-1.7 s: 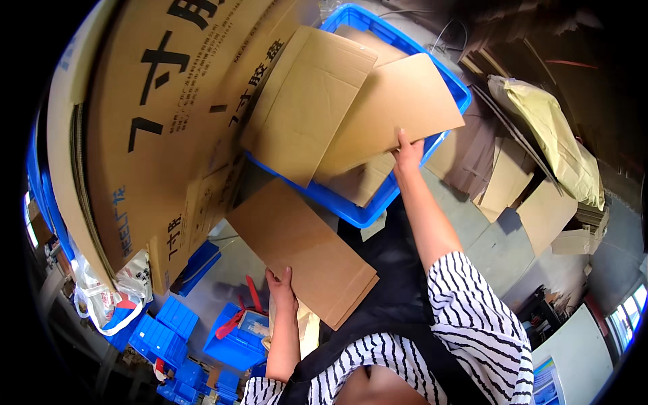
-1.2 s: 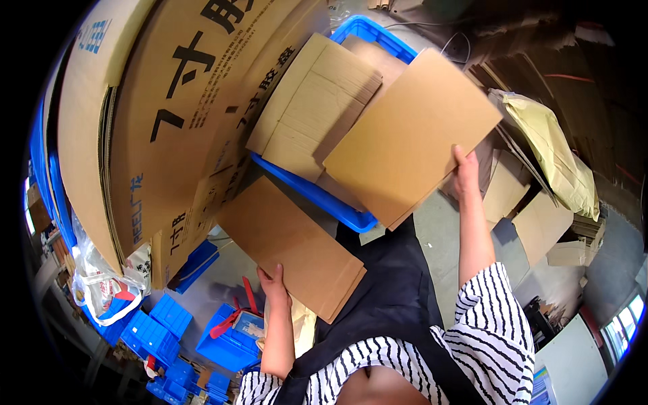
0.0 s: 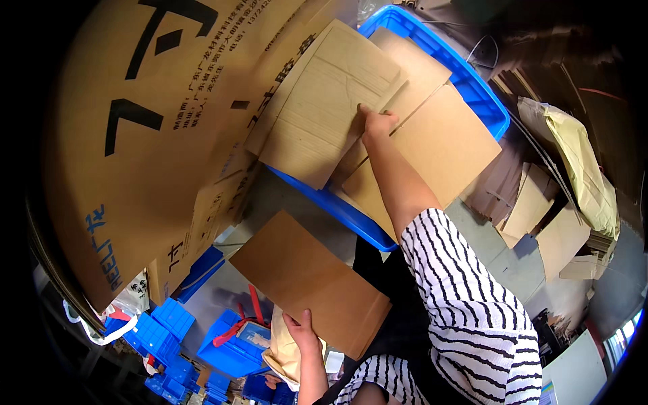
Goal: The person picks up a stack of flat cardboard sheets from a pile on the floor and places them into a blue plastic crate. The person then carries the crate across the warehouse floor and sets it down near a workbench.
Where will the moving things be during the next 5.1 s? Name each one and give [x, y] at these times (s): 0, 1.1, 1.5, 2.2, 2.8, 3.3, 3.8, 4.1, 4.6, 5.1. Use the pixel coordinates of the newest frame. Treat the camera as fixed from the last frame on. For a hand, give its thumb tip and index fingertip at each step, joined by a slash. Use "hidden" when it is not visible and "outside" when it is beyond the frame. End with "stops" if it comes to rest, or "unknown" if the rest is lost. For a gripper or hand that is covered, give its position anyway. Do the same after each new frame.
stack of long brown cardboard sheets: [309, 283] [303, 284] [308, 282] [313, 256] [319, 269] [298, 271] [295, 267] [300, 267] [290, 276] [304, 278]
bunch of creased cardboard sheets: [324, 103] [427, 167] [395, 123] [435, 106] [435, 106] [392, 106] [366, 112] stops
ribbed tan cardboard sheet: hidden hidden hidden [418, 172] [406, 162] [419, 127] [429, 130] [498, 176] hidden hidden
thin stack of tan cardboard sheets: hidden hidden hidden hidden hidden [444, 175] [444, 175] [444, 175] [444, 175] [427, 173]
left hand: [308, 311]/[293, 304] [299, 307]/[284, 297] [298, 307]/[282, 296] [298, 313]/[285, 288] [292, 292]/[283, 283] [271, 305]/[262, 298] [269, 306]/[258, 296] [274, 306]/[263, 299] [269, 313]/[258, 304] [286, 318]/[274, 309]
right hand: [360, 107]/[378, 110] [468, 172]/[473, 164] [404, 122]/[418, 127] [449, 193]/[452, 183] [403, 178]/[420, 182] [375, 169]/[398, 153] [385, 181]/[407, 163] [456, 220]/[471, 208] [388, 180]/[404, 163] [414, 166]/[441, 165]

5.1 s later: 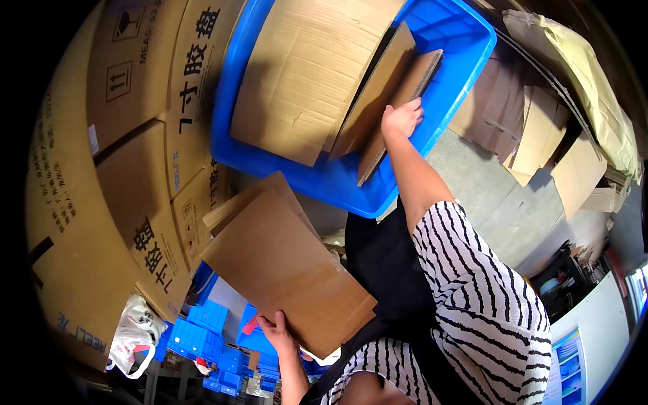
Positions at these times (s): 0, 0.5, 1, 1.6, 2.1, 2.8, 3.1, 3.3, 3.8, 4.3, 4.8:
stack of long brown cardboard sheets: [289, 265] [293, 262] [284, 265] [282, 265] [285, 260] [294, 257] [294, 253] [292, 254] [284, 264] [285, 263] [293, 263]
thin stack of tan cardboard sheets: [399, 116] [403, 116] [439, 154] [316, 80] [305, 41] [305, 41] [305, 41] [305, 41] hidden hidden hidden
light corrugated cardboard sheet: hidden hidden hidden hidden [381, 94] [402, 112] [427, 106] [424, 93] [305, 75] stops
thick stack of cardboard sheets: hidden hidden hidden hidden [371, 80] [371, 80] [373, 85] [375, 87] [377, 91] [375, 95] [398, 108]
left hand: [279, 312]/[266, 305] [284, 309]/[271, 301] [277, 314]/[267, 310] [275, 313]/[263, 307] [276, 306]/[263, 299] [283, 301]/[270, 294] [283, 300]/[270, 292] [280, 301]/[268, 294] [273, 303]/[262, 298] [275, 302]/[264, 297] [285, 303]/[274, 297]
right hand: [388, 108]/[421, 101] [402, 117]/[414, 99] [466, 166]/[480, 136] [372, 89]/[383, 79] [370, 110]/[382, 98] [406, 123]/[416, 102] [464, 146]/[493, 128] [478, 134]/[498, 117] [364, 121]/[371, 104] [362, 103]/[359, 90] [385, 104]/[412, 76]

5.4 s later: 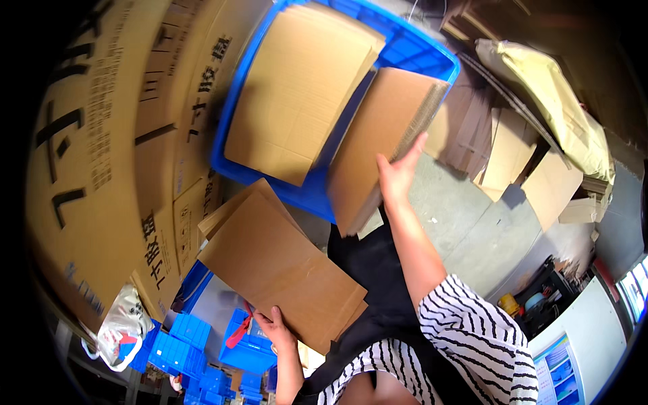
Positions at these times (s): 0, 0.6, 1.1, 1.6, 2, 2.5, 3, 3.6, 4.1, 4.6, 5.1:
blue plastic crate: [332, 109] [332, 109] [332, 109] [332, 109] [332, 109] [332, 109] [331, 98] [350, 113] [333, 258] [301, 337] [267, 370]
stack of long brown cardboard sheets: [281, 268] [248, 293] [204, 360] outside hidden hidden hidden hidden hidden hidden hidden
thick stack of cardboard sheets: [383, 142] [286, 93] [286, 93] [286, 93] [286, 93] [286, 93] [286, 93] [299, 105] [294, 255] [299, 359] [298, 399]
left hand: [274, 307]/[265, 303] [254, 339]/[244, 336] [243, 402]/[216, 389] [215, 401]/[188, 380] [250, 355]/[226, 341] [283, 280]/[270, 263] [261, 215]/[272, 214] [246, 206]/[257, 194] [268, 320]/[278, 296] [300, 390]/[300, 368] outside/[301, 404]
right hand: [384, 155]/[428, 135] [360, 166]/[374, 144] [318, 370]/[287, 324] outside/[163, 359] [159, 259]/[157, 179] [476, 176]/[478, 158] [403, 32]/[414, 21] [407, 17]/[397, 39] [473, 115]/[445, 122] [312, 198]/[318, 219] [174, 327]/[189, 316]

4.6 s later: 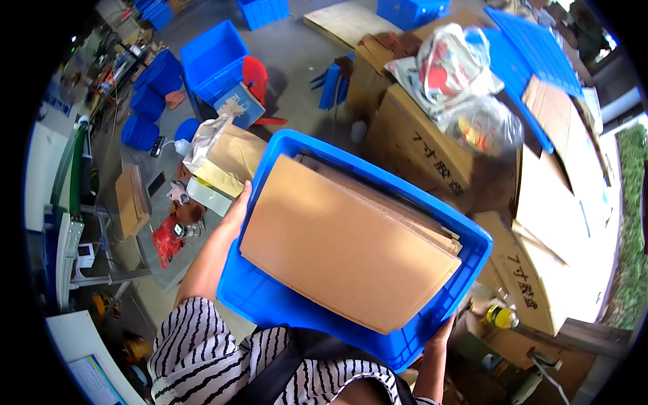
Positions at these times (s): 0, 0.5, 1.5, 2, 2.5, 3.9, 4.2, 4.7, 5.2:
blue plastic crate: [352, 248] [300, 165] [256, 71] [246, 32] [255, 11] outside [195, 3] [179, 11] [178, 12]
thick stack of cardboard sheets: [346, 245] [278, 200] [278, 86] [256, 38] [261, 11] outside outside [192, 2] [184, 6]
left hand: [248, 180]/[263, 189] [166, 135]/[190, 139] [147, 108]/[162, 114] [155, 59]/[167, 64] [185, 26]/[179, 42] [169, 12]/[171, 20] [164, 15]/[166, 23] [152, 27]/[153, 34] [148, 27]/[152, 31]
right hand: [452, 309]/[440, 305] [442, 183]/[422, 180] [354, 23]/[342, 31] outside outside outside outside outside outside

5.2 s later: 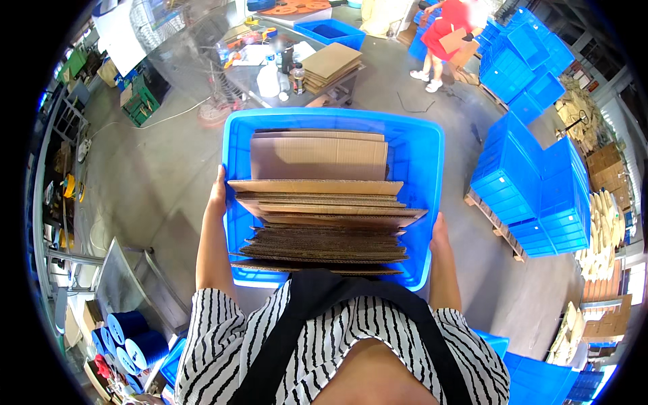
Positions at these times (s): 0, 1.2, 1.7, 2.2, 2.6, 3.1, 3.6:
blue plastic crate: [331, 200] [363, 151] [351, 123] stops
thick stack of cardboard sheets: [322, 248] [371, 164] [368, 128] stops
left hand: [220, 165]/[236, 172] [295, 143]/[302, 151] [316, 230]/[309, 236] [362, 236]/[359, 239] [359, 218]/[354, 220] [338, 270]/[340, 271] [330, 246]/[327, 246]
right hand: [439, 210]/[424, 209] [416, 130]/[407, 137] [425, 187]/[426, 185] [432, 182]/[431, 180] [431, 170]/[428, 166] [428, 197]/[424, 193] [412, 208]/[407, 206]

